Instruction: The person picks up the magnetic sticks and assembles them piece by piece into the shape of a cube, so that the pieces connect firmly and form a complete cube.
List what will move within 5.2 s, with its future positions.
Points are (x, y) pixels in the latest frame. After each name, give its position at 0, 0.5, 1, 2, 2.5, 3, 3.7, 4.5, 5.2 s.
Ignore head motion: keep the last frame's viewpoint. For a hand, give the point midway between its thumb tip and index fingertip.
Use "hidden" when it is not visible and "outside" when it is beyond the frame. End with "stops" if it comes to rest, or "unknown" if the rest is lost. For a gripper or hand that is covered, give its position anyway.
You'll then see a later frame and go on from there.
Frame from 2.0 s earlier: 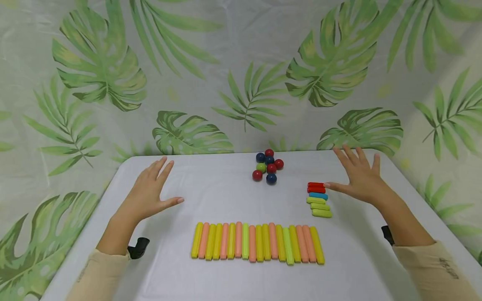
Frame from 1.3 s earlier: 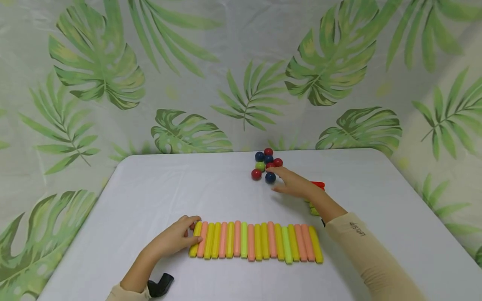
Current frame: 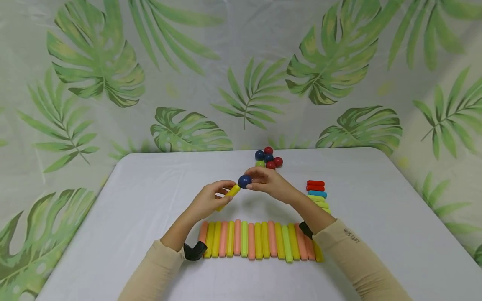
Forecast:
long yellow stick: (229, 196) (229, 196) (223, 193) (225, 192) (215, 193) (210, 195) (213, 192) (219, 198) (219, 198)
long yellow stick: (318, 251) (318, 251) (315, 242) (250, 174) (237, 172) (232, 172) (232, 171) (236, 177) (236, 178)
long pink stick: (310, 247) (310, 247) (310, 247) (310, 247) (310, 247) (310, 247) (310, 247) (310, 247) (304, 217)
dark blue ball: (245, 181) (238, 176) (222, 171) (229, 170) (216, 171) (209, 173) (212, 171) (218, 178) (218, 178)
left hand: (238, 190) (237, 181) (225, 174) (233, 173) (231, 170) (224, 171) (223, 168) (229, 179) (231, 179)
right hand: (248, 180) (265, 180) (313, 234) (251, 175) (251, 168) (258, 176) (254, 169) (271, 176) (304, 220)

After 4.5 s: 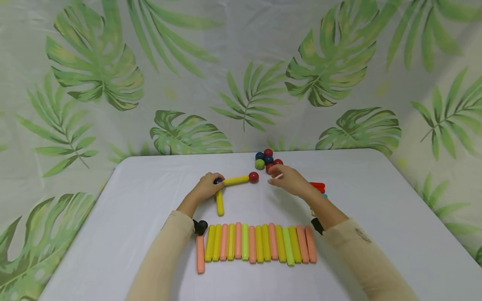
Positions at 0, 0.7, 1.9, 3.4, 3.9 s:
long yellow stick: (219, 201) (219, 201) (230, 208) (244, 214) (244, 214)
long yellow stick: (236, 180) (236, 180) (225, 183) (223, 197) (223, 197)
long pink stick: (311, 245) (305, 220) (248, 177) (241, 177) (241, 177)
dark blue ball: (218, 181) (218, 180) (213, 195) (222, 213) (222, 213)
red ball: (254, 177) (253, 177) (235, 169) hidden hidden
red ball: (270, 169) (270, 169) (270, 169) (259, 172) (257, 175)
left hand: (229, 181) (231, 182) (226, 192) (237, 177) (236, 177)
right hand: (271, 178) (305, 223) (256, 179) (262, 171) (275, 163)

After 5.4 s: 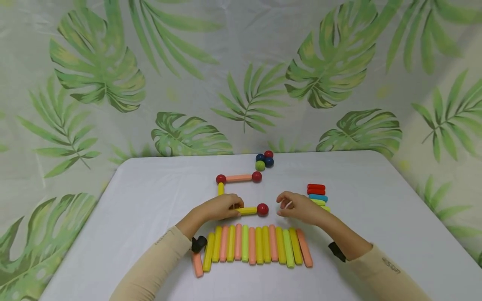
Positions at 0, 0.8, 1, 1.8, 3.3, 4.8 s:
long yellow stick: (243, 212) (243, 212) (243, 212) (241, 211) (258, 213) (258, 213)
long yellow stick: (221, 191) (221, 191) (221, 191) (221, 197) (238, 199) (238, 199)
long pink stick: (239, 178) (239, 178) (239, 178) (239, 178) (258, 179) (258, 179)
long pink stick: (304, 248) (278, 195) (267, 187) (259, 191) (276, 187) (276, 187)
long pink stick: (197, 262) (197, 262) (197, 262) (197, 262) (197, 262) (191, 241)
short lime green stick: hidden hidden hidden hidden (319, 215) (272, 195)
dark blue ball: hidden hidden hidden (220, 214) (237, 215) (237, 215)
red ball: (221, 180) (221, 180) (221, 180) (223, 178) (238, 180) (238, 180)
red ball: (257, 176) (257, 176) (257, 176) (257, 176) (274, 178) (274, 178)
red ball: (262, 209) (262, 209) (262, 209) (262, 210) (279, 213) (279, 213)
left hand: (245, 211) (245, 211) (245, 212) (232, 177) (209, 209) (201, 231)
right hand: (280, 209) (280, 191) (269, 185) (261, 189) (317, 206) (276, 197)

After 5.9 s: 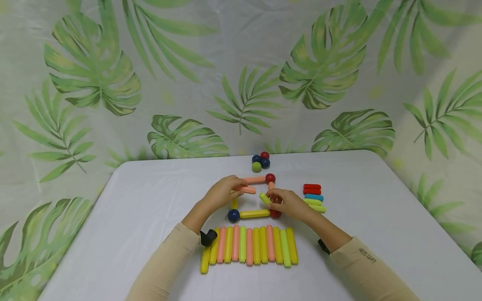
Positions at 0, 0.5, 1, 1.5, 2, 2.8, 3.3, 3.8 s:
long pink stick: (243, 189) (248, 189) (242, 178) (249, 184) (249, 186) (247, 187) (249, 189) (249, 192)
left hand: (249, 189) (254, 188) (246, 170) (249, 176) (246, 175) (244, 181) (247, 184) (248, 188)

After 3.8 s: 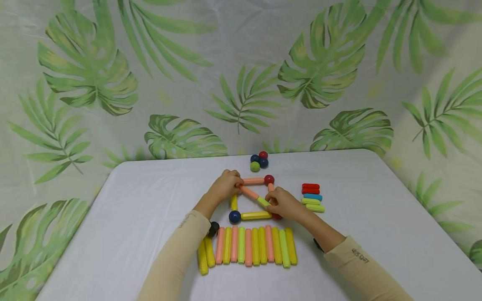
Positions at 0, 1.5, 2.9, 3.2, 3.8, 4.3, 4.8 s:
long yellow stick: (203, 257) (203, 257) (221, 200) (229, 201) (233, 202) stops
dark blue ball: (264, 163) (264, 163) (261, 159) (254, 164) (234, 187) stops
left hand: (246, 187) (206, 233) (224, 195) (233, 196) (237, 195) (236, 188) (235, 188)
right hand: (268, 205) (265, 177) (261, 158) (257, 163) (238, 185) (248, 184) (286, 234)

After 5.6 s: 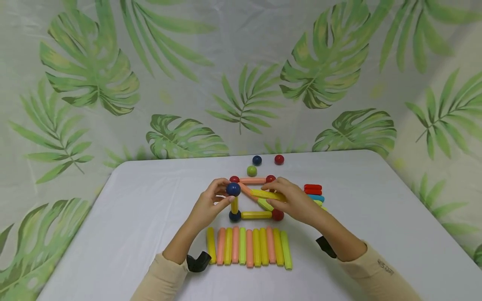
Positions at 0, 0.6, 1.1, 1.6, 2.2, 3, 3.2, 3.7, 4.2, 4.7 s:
long yellow stick: (267, 195) (258, 189) (257, 188) (256, 193) (256, 193) (255, 188) stops
red ball: (279, 160) (279, 160) (279, 159) (279, 159) (260, 166) (277, 165) (282, 180) (280, 184) stops
left hand: (235, 190) (243, 188) (248, 189) (247, 192) (247, 192) (246, 189) (246, 187) (247, 186) (251, 188) (252, 188)
right hand: (267, 196) (259, 191) (269, 167) (282, 158) (269, 159) (277, 164) (283, 178) (282, 184) (290, 186) (284, 242)

